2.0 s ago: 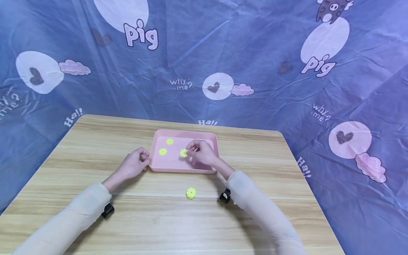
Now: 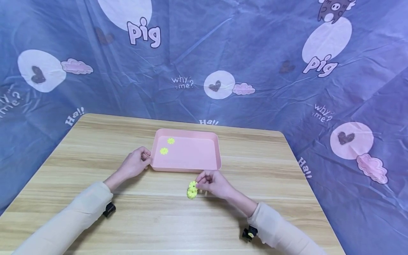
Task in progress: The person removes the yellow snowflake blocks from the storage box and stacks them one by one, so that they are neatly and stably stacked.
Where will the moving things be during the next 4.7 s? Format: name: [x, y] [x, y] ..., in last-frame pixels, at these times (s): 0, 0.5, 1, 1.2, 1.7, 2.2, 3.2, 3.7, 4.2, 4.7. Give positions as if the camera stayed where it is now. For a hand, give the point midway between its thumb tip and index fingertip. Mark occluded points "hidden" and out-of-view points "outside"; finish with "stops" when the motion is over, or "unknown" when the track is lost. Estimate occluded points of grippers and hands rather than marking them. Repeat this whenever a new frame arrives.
right hand: [200, 187] [199, 191] [198, 190] [198, 191] [197, 191] [194, 178] [182, 149] [177, 142] [173, 139] [172, 138]

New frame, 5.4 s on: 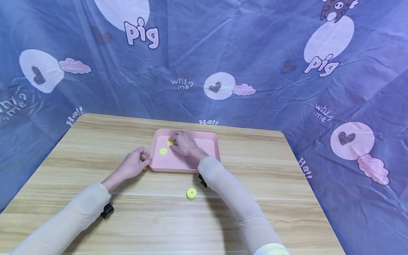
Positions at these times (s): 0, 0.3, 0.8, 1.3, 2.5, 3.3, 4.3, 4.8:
yellow snowflake block: [170, 142] [171, 142] [174, 145] [178, 149] [190, 156] [195, 175] [192, 191] [192, 192]
right hand: [172, 144] [172, 145] [176, 147] [180, 148] [195, 156] [201, 175] [198, 192] [196, 192]

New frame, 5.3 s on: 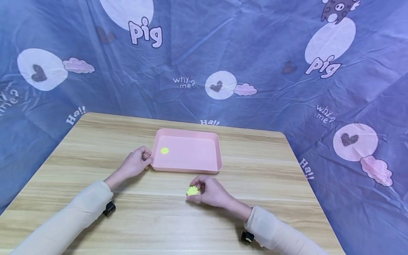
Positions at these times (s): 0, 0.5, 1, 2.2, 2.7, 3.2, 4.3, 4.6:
right hand: [192, 195] [192, 195] [193, 195] [194, 193] [186, 173] [178, 154] [167, 145] [166, 147]

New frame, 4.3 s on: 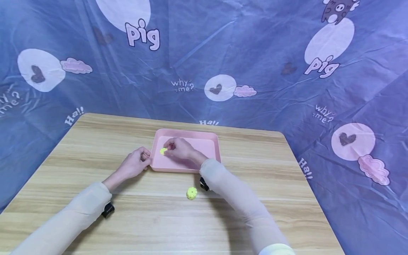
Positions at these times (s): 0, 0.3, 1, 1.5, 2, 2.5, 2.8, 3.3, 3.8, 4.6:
yellow snowflake block: [163, 151] [164, 152] [167, 156] [171, 159] [177, 158] [183, 163] [188, 167] [195, 178] [195, 189] [194, 193]
right hand: [166, 152] [166, 154] [170, 157] [177, 158] [182, 157] [189, 163] [195, 167] [202, 178] [202, 190] [201, 194]

